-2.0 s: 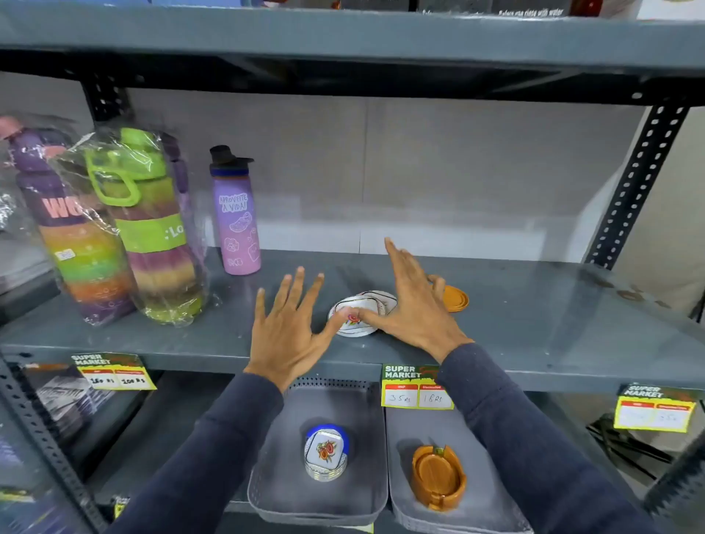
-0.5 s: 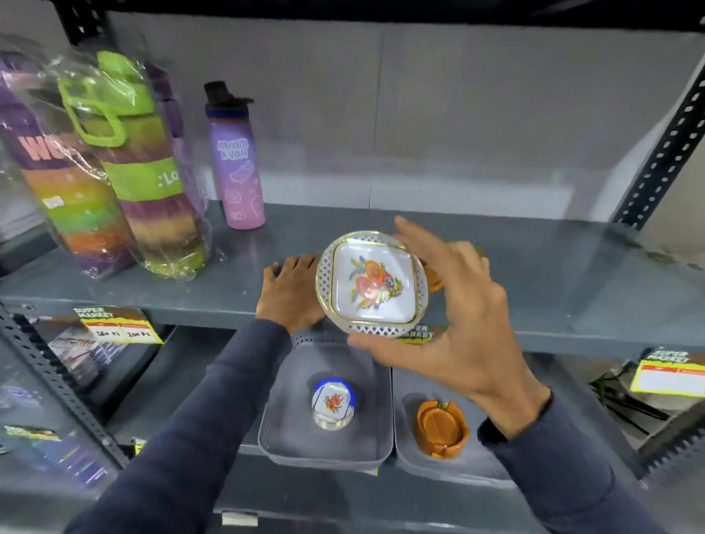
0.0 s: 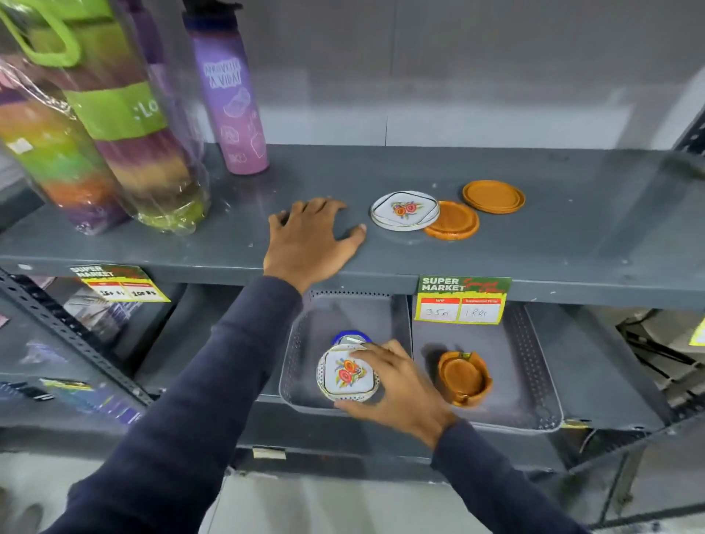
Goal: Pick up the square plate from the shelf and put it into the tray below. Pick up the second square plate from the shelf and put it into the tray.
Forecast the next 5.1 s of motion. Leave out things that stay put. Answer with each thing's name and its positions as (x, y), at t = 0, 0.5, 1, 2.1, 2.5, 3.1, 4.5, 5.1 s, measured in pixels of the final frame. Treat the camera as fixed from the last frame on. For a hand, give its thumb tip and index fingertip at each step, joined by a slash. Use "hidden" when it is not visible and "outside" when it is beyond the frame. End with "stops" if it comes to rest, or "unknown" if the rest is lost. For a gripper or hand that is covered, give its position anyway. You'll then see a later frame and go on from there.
white floral square plate: (348, 373) (338, 366) (348, 353) (351, 354) (351, 354) (351, 354) hidden hidden
white floral square plate: (404, 210) (404, 210) (404, 210) (404, 210) (403, 208) (441, 101) (335, 361) (349, 350)
right hand: (337, 405)/(350, 355) (324, 381)/(345, 356) (339, 374)/(354, 343) (365, 229)/(427, 153) (377, 219)/(431, 153) (384, 204)/(596, 40) (322, 379)/(337, 356) (341, 373)/(350, 347)

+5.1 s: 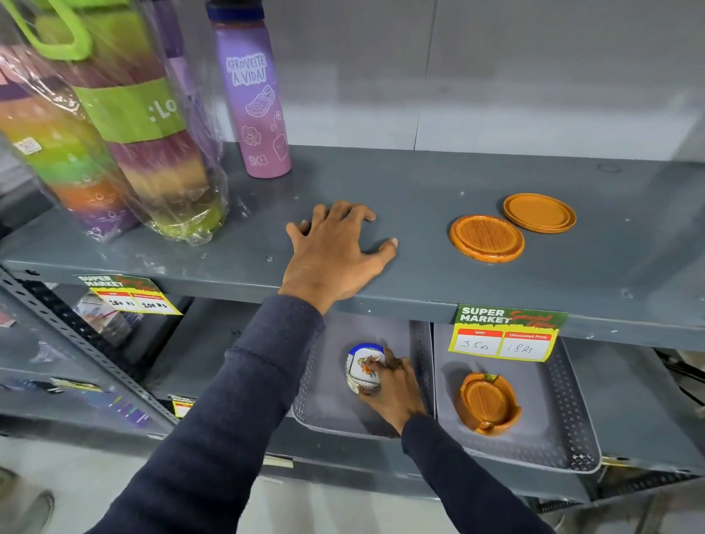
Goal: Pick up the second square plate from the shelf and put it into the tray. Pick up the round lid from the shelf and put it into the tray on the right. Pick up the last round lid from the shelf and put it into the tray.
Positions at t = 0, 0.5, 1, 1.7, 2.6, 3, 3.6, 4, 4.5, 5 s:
round orange lid: (487, 238) (487, 238) (487, 238) (690, 156) (527, 416) (497, 406) (495, 405) (529, 437) stops
right hand: (357, 392)/(367, 363) (361, 348)/(376, 311) (441, 255)/(511, 202) (534, 283)/outside (503, 445)/(543, 404) (480, 421)/(500, 397) (481, 417)/(490, 413) (548, 386)/(543, 381) (578, 207)/(628, 171) (519, 225)/(588, 158)

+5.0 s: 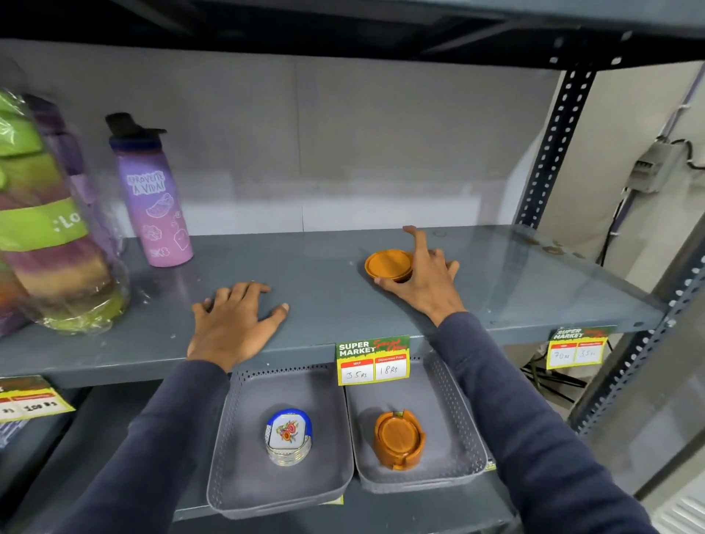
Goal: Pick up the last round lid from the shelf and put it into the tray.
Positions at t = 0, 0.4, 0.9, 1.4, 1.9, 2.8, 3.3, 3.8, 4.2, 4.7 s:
round orange lid: (390, 264) (369, 218) (400, 223) (418, 379) (415, 422) (399, 430) (396, 431) stops
right hand: (373, 279)/(405, 230) (351, 281)/(429, 186) (454, 218)/(378, 227) (459, 375)/(398, 384) (440, 411)/(421, 420) (410, 441)/(422, 427) (393, 438)/(404, 410) (356, 433)/(369, 394) (281, 463)/(297, 397) (280, 471)/(290, 401)

